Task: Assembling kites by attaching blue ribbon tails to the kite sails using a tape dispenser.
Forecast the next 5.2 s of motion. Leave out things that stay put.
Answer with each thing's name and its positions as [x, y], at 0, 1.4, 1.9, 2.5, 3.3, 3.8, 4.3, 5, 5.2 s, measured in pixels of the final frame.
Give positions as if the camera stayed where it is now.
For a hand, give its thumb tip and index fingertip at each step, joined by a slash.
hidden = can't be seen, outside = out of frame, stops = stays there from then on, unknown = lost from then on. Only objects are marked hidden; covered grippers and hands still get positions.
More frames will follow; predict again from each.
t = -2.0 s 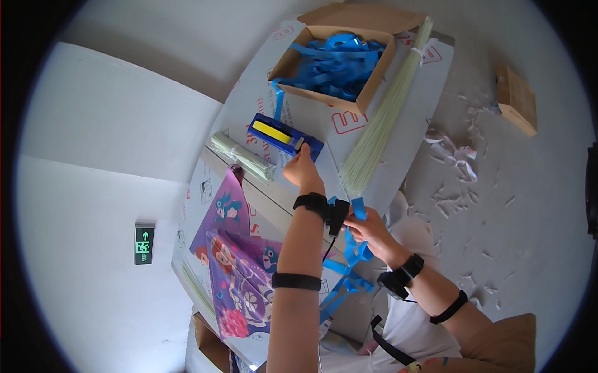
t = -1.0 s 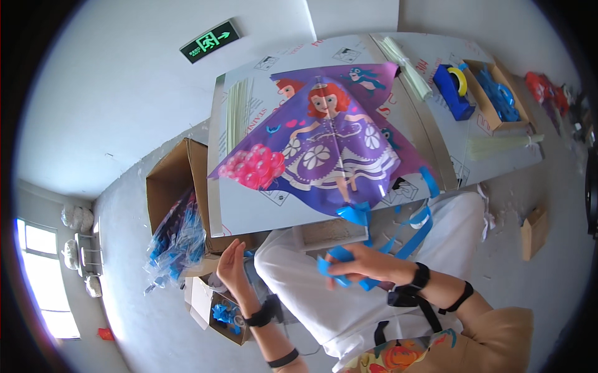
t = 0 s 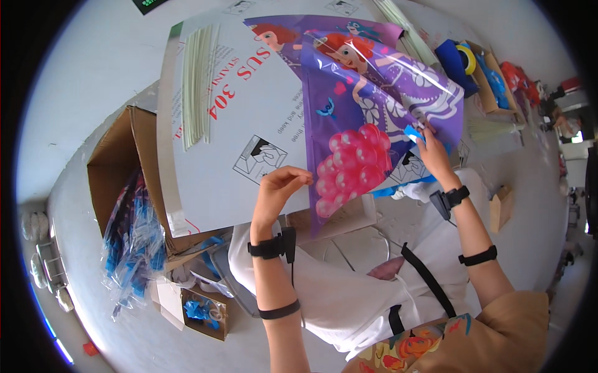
blue ribbon strip: [414, 136] [354, 200] [352, 205] stops
blue ribbon strip: hidden [368, 190] [359, 204] [355, 203] [355, 205] [354, 203] hidden hidden hidden
left hand: [299, 175]/[303, 173] [346, 146]/[348, 140] [346, 149]/[349, 142] [334, 181]/[339, 171] [335, 171]/[339, 162] [333, 182]/[329, 171] [333, 183]/[328, 172] [315, 174]/[316, 165] [319, 174]/[318, 168]
right hand: [416, 139]/[420, 130] [352, 193]/[355, 186] [348, 203]/[344, 190] [346, 203]/[342, 186] [347, 203]/[342, 183] [348, 202]/[344, 183] stops

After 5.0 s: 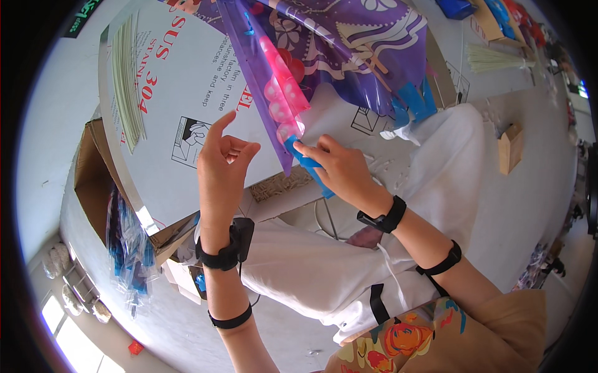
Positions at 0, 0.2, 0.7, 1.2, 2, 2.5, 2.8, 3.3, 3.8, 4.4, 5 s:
blue ribbon strip: [309, 165] [309, 166] [308, 164] [308, 165] [306, 165] [307, 164] [306, 164] [305, 165] [305, 165] [305, 165] [329, 177]
blue ribbon strip: hidden hidden hidden [346, 146] [349, 145] [349, 145] [350, 144] [352, 143] [356, 142] [367, 140] [425, 165]
left hand: [251, 142]/[251, 130] [254, 142]/[254, 134] [276, 137]/[282, 130] [276, 131]/[296, 109] [272, 137]/[275, 137] [276, 134]/[292, 128] [285, 129]/[303, 110] [288, 129]/[303, 109] [291, 121]/[299, 110] [255, 153]/[261, 130] [277, 166]/[283, 133]
right hand: [315, 163]/[298, 146] [315, 163]/[298, 146] [313, 161]/[297, 147] [310, 161]/[296, 147] [312, 165]/[295, 147] [313, 164]/[296, 147] [312, 163]/[295, 147] [311, 163]/[295, 147] [312, 163]/[294, 146] [308, 157]/[292, 143] [479, 130]/[469, 141]

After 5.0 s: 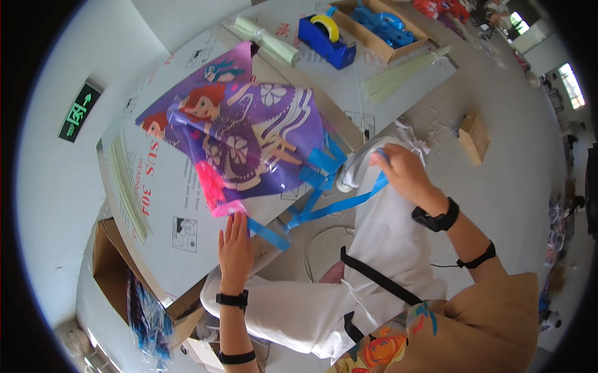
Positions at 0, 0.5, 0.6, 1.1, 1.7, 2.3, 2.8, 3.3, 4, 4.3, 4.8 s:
purple princess kite sail: [248, 145] [247, 142] [242, 143] [245, 148] [233, 160] [224, 174] [231, 207] [233, 234] [247, 242] [322, 125] outside
blue ribbon strip: [271, 237] [271, 237] [271, 237] [263, 233] [221, 270] [231, 271] [214, 344] [221, 370] outside [342, 232] hidden
blue ribbon strip: [346, 204] [391, 95] [403, 43] [410, 35] [421, 54] stops
left hand: [246, 239]/[243, 215] [227, 232]/[216, 233] [226, 235]/[215, 237] [236, 230]/[225, 237] [171, 273]/[170, 278] [188, 286]/[188, 289] [189, 333]/[188, 334] [187, 361]/[185, 358] [180, 351]/[178, 348] [239, 255]/[234, 255] [251, 126]/[247, 114]
right hand: [374, 156]/[376, 167] [427, 46]/[415, 47] outside [385, 50]/[395, 35] [276, 147]/[279, 140] [277, 154]/[276, 150] [302, 189]/[305, 183] [301, 234]/[299, 228] [324, 193]/[315, 177] [415, 96]/[414, 71] unknown

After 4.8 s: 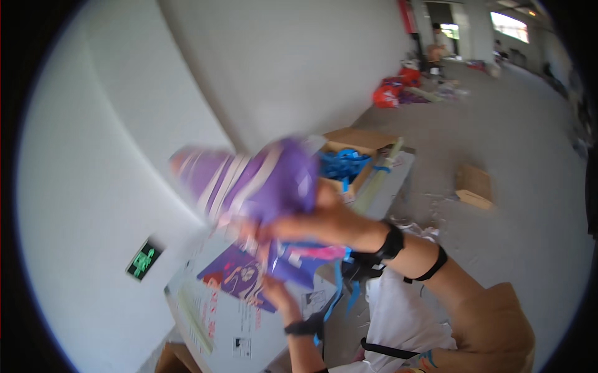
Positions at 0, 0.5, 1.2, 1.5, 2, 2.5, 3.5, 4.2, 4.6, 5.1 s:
purple princess kite sail: [262, 200] [304, 317] [302, 335] [301, 327] [274, 332] [272, 334] [283, 341] [300, 326] [306, 328] [272, 357]
left hand: [276, 274]/[274, 266] [273, 349]/[279, 339] [269, 357]/[272, 354] [258, 344]/[261, 343] [268, 348]/[267, 344] outside [257, 371]/[253, 367] [286, 359]/[283, 355] outside outside
right hand: [282, 227]/[265, 199] [324, 365]/[312, 358] [369, 342]/[364, 337] [371, 292]/[366, 282] [313, 337]/[304, 330] [315, 312]/[311, 309] [301, 327]/[293, 324] [311, 344]/[303, 341] [325, 322]/[322, 316] [348, 281]/[332, 268]

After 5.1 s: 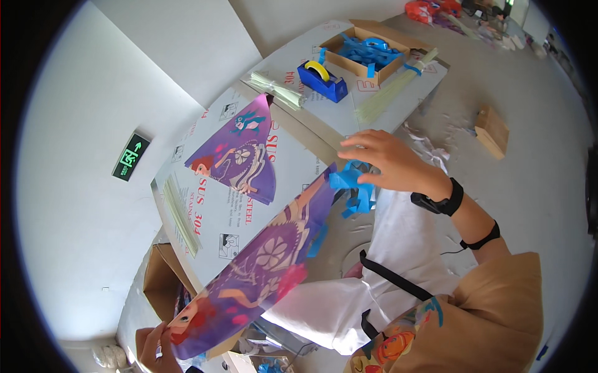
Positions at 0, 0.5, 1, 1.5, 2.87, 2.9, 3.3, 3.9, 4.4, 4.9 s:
purple princess kite sail: [262, 266] [281, 244] [224, 156] hidden [272, 180] [273, 179] [268, 179] [271, 177] stops
left hand: [166, 329]/[164, 324] [189, 300]/[185, 289] [125, 187]/[125, 184] unknown
right hand: [359, 179]/[344, 160] [346, 160]/[348, 156] [280, 43]/[285, 46] unknown

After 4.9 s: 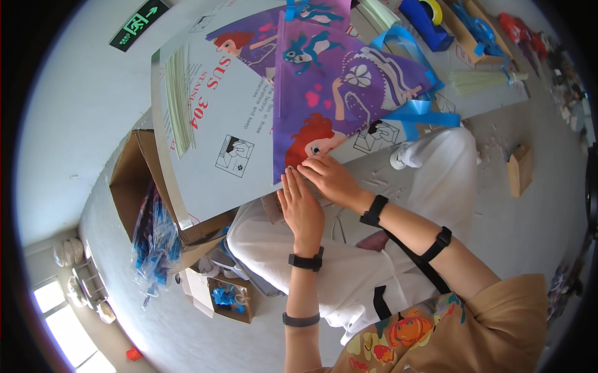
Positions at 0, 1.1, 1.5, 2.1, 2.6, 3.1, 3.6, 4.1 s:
purple princess kite sail: [332, 89] [335, 88] [334, 82] [344, 73] [323, 85] [328, 80] [318, 90] [309, 92]
left hand: [308, 196]/[294, 169] [286, 198]/[279, 170] [337, 142]/[337, 134] [320, 135]/[321, 133] [279, 156]/[282, 153] [283, 161]/[290, 150] [322, 156]/[320, 133] [357, 133]/[352, 115]
right hand: [312, 178]/[303, 167] [371, 139]/[362, 129] [376, 123]/[375, 111] [406, 91]/[397, 89] [469, 71]/[467, 67] [545, 104]/[542, 98] [535, 106]/[528, 106] [482, 141]/[492, 147]

